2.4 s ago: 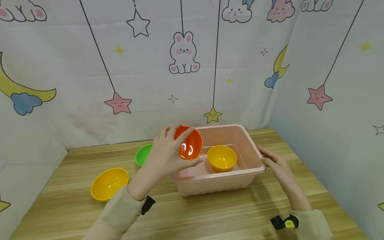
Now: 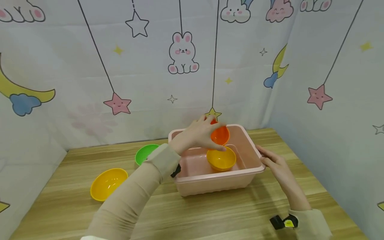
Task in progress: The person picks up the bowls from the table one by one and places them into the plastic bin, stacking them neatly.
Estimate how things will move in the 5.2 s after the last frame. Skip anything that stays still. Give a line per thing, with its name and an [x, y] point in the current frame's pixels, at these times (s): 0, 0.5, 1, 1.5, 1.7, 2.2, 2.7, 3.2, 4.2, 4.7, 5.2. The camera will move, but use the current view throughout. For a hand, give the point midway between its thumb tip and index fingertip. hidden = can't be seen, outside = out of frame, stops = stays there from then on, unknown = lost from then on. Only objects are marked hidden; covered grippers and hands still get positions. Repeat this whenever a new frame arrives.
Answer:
orange plastic bowl: [217, 135] [221, 137] [223, 142] [223, 145] [223, 146] [223, 149] [224, 153] [224, 155] stops
left hand: [222, 137] [226, 139] [229, 143] [228, 147] [228, 148] [230, 150] [230, 154] [230, 156] [228, 157] [227, 155] [227, 152]

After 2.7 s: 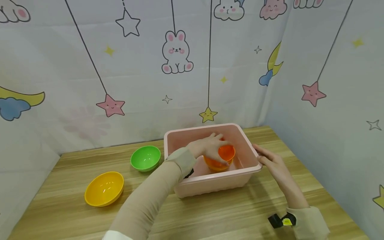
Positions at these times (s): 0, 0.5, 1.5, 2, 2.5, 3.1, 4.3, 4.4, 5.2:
left hand: [226, 154] [226, 156] [225, 157] [224, 155] [223, 151] [221, 146] [220, 144] [218, 143] [205, 133]

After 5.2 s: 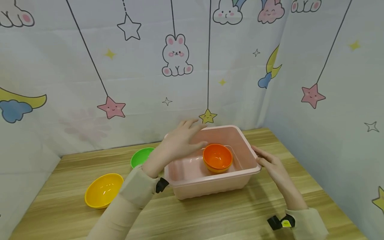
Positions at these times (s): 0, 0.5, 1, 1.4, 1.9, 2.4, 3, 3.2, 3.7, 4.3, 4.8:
left hand: [204, 135] [189, 134] [176, 134] [165, 134] [158, 139] [154, 143] [152, 147] [152, 149] [153, 150] [152, 154] [152, 155]

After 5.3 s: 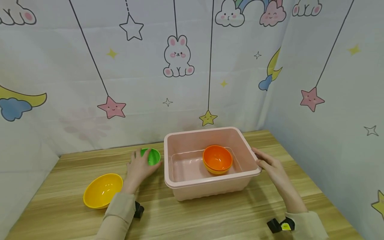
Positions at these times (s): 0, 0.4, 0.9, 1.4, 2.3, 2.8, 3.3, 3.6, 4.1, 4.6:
green plastic bowl: [146, 161] [146, 161] [147, 161] [146, 159] [146, 154] [145, 151] [146, 147] [148, 145] [153, 142] [165, 139]
left hand: [153, 154] [153, 154] [153, 155] [153, 153] [153, 150] [153, 148] [154, 143] [157, 141] [164, 139] [174, 137]

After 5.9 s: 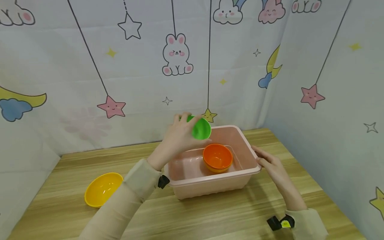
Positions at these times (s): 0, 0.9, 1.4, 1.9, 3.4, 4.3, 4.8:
green plastic bowl: [197, 129] [211, 133] [215, 133] [216, 138] [220, 153] [220, 155] [220, 156]
left hand: [205, 129] [218, 131] [221, 132] [221, 137] [226, 152] [227, 156] [226, 156]

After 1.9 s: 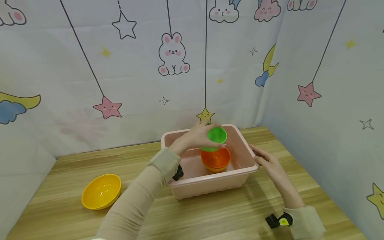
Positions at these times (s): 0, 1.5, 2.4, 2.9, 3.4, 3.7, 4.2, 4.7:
green plastic bowl: [213, 138] [217, 152] stops
left hand: [219, 136] [224, 151] [225, 155] [224, 155] [224, 152] [224, 150] [224, 146] [224, 146]

